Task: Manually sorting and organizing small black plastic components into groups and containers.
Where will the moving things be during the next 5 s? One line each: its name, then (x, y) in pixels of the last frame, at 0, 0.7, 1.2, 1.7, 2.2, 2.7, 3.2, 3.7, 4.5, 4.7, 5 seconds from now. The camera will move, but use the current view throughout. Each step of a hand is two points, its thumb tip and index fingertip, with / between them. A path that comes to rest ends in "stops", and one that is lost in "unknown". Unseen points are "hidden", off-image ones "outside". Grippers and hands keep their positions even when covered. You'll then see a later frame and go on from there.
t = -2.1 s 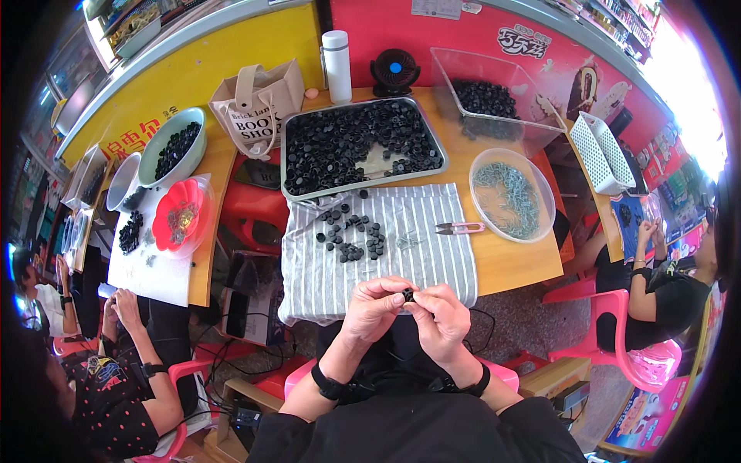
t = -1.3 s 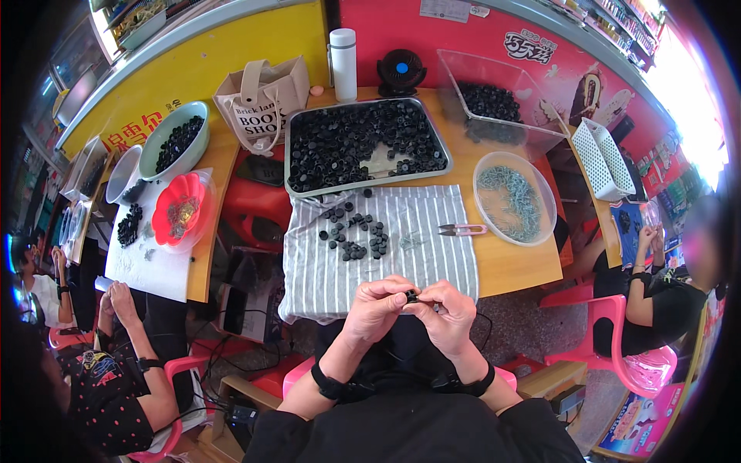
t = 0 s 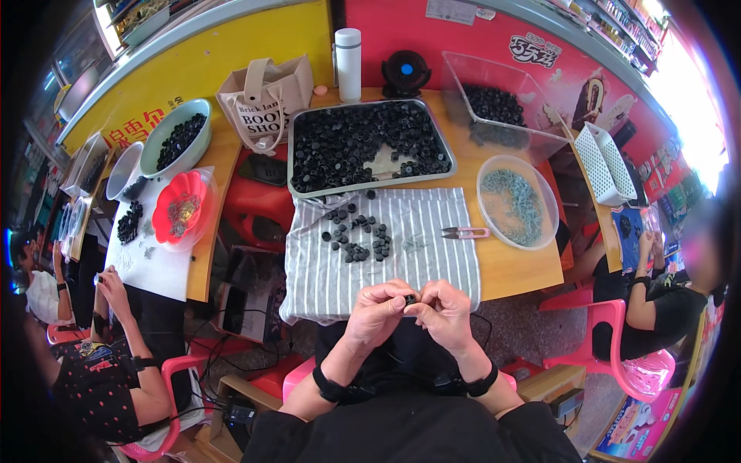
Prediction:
small black plastic insert: hidden hidden hidden hidden hidden hidden (402, 274) (412, 281) stops
left hand: (398, 300)/(408, 294) (398, 292)/(408, 282) (381, 287)/(388, 284) (367, 274)/(367, 270) (360, 269)/(360, 263) (367, 262)/(367, 251) (403, 279)/(405, 267) (410, 288)/(409, 277) (415, 295)/(415, 278) (414, 294)/(417, 278) (409, 287)/(412, 277)
right hand: (406, 307)/(423, 309) (407, 296)/(422, 292) (447, 273)/(451, 268) (417, 227)/(414, 221) (378, 276)/(379, 272) (417, 275)/(414, 271) (419, 272)/(421, 270) (414, 281)/(417, 280) (425, 284)/(424, 275) (425, 283)/(424, 277) (416, 292)/(421, 279)

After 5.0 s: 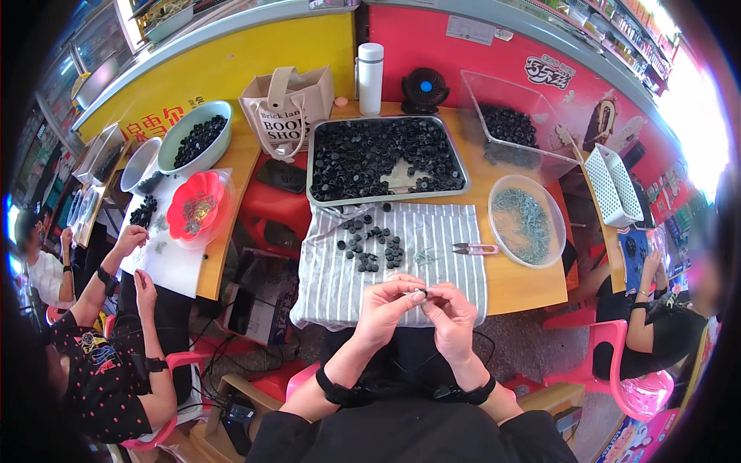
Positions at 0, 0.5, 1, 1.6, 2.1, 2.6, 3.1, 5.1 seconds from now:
small black plastic insert: (424, 293) (427, 289) (438, 283) (443, 278) (439, 278) (426, 301) hidden hidden
round black plastic cap: hidden hidden hidden hidden (347, 257) (403, 298) (407, 301) (411, 315)
left hand: (419, 298)/(422, 289) (421, 303)/(430, 287) (433, 317)/(437, 277) (333, 258)/(337, 243) (338, 262)/(346, 252) (394, 302)/(401, 288) (393, 303)/(401, 291) (403, 319)/(413, 309)
right hand: (425, 303)/(431, 291) (425, 296)/(429, 288) (437, 291)/(442, 283) (442, 284)/(446, 278) (438, 284)/(440, 278) (423, 307)/(429, 299) (414, 309)/(418, 302) (412, 322)/(419, 315)

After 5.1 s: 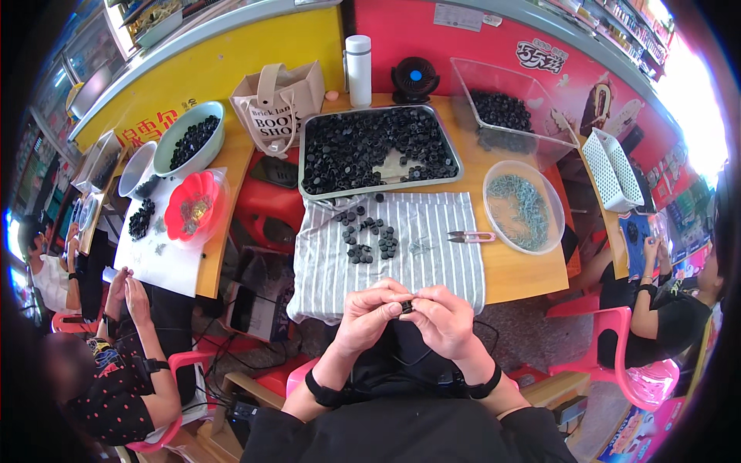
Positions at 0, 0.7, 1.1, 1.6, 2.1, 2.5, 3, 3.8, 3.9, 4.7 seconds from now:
round black plastic cap: (406, 306) (406, 295) (436, 285) hidden hidden hidden hidden hidden hidden hidden
left hand: (397, 309)/(408, 299) (395, 296)/(404, 290) (360, 267)/(362, 259) (345, 257)/(345, 254) (346, 256)/(346, 253) (345, 257)/(346, 254) (388, 253)/(392, 246) (360, 218)/(356, 212) (359, 218)/(356, 212) (393, 276)/(394, 264)
right hand: (408, 312)/(414, 305) (410, 300)/(412, 290) (431, 292)/(433, 281) (497, 108)/(500, 96) (382, 256)/(376, 255) (405, 289)/(400, 281) (408, 292)/(409, 285) (407, 294)/(411, 288) (406, 294)/(411, 288) (421, 267)/(420, 265)

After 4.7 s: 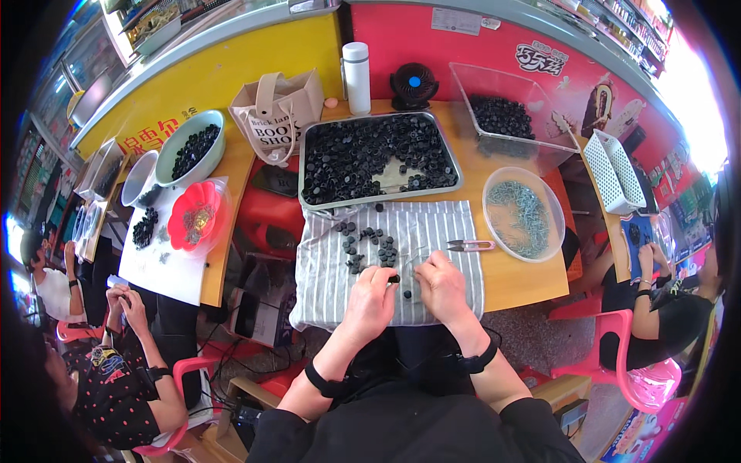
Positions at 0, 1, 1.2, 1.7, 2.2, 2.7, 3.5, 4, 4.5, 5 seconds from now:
small black plastic insert: (408, 294) (406, 285) (406, 283) (412, 289) (415, 293) (417, 293) (416, 294) (418, 290) (422, 294) (428, 291)
left hand: (392, 286)/(393, 274) (410, 301)/(411, 285) (405, 300)/(409, 287) (404, 294)/(410, 280) (406, 296)/(410, 284) (409, 298)/(414, 287) (410, 298)/(411, 289) (409, 293)/(414, 281) (408, 295)/(416, 289) (408, 297)/(416, 289)
right hand: (420, 276)/(419, 274) (426, 283)/(425, 282) (424, 281)/(422, 280) (421, 289)/(420, 284) (419, 291)/(420, 287) (421, 290)/(423, 286) (420, 292)/(421, 289) (426, 300)/(431, 291) (425, 299)/(427, 296) (427, 298)/(433, 291)

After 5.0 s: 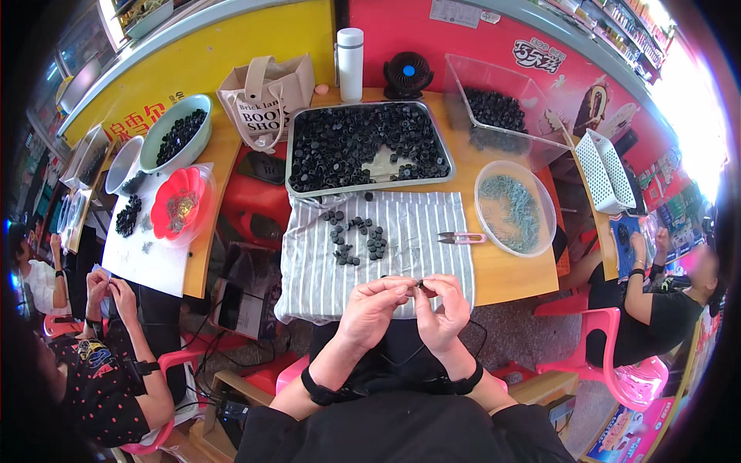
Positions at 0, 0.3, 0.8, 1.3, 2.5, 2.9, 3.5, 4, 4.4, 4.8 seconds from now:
round black plastic cap: hidden (385, 280) (390, 282) (394, 284) (398, 295) (400, 297) (400, 297) (399, 300) (398, 303) (400, 306)
left hand: (399, 290)/(407, 282) (367, 282)/(364, 271) (387, 303)/(396, 283) (390, 288)/(395, 276) (385, 295)/(395, 283) (387, 299)/(395, 285) (387, 298)/(394, 286) (389, 303)/(396, 292) (391, 305)/(397, 296) (393, 308)/(403, 300)
right hand: (418, 290)/(425, 284) (422, 290)/(427, 283) (419, 290)/(423, 284) (422, 291)/(427, 286) (400, 301)/(406, 294) (403, 303)/(407, 297) (404, 303)/(410, 300) (401, 309)/(405, 303) (400, 311)/(405, 308) (397, 314)/(407, 311)

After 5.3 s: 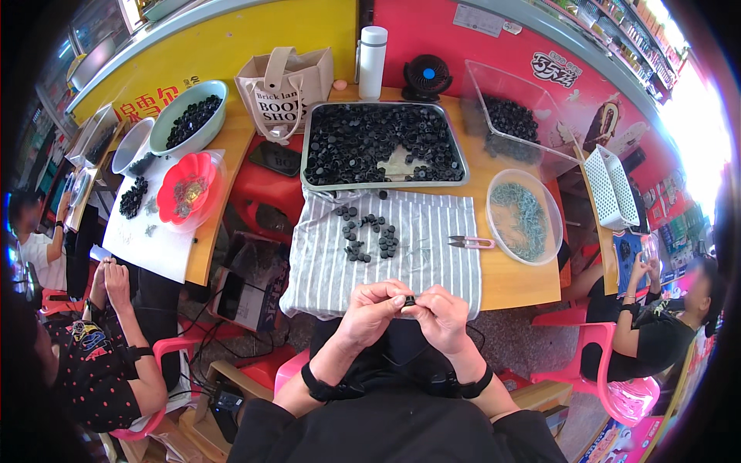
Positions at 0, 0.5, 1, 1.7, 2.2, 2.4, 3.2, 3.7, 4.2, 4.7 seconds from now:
small black plastic insert: hidden hidden hidden hidden (386, 245) (390, 254) (404, 286) (404, 286) (407, 286) (410, 286)
left hand: (400, 302)/(407, 302) (398, 291)/(404, 287) (372, 268)/(375, 263) (355, 265)/(362, 257) (356, 266)/(362, 257) (355, 264)/(362, 258) (356, 268)/(365, 258) (401, 295)/(399, 283) (402, 292)/(402, 284) (411, 292)/(409, 270)
right hand: (404, 308)/(418, 307) (407, 299)/(412, 285) (415, 301)/(423, 297) (392, 235)/(391, 226) (392, 249)/(393, 247) (408, 294)/(409, 293) (419, 262)/(417, 260) (411, 288)/(411, 282) (408, 291)/(401, 281) (415, 298)/(422, 286)

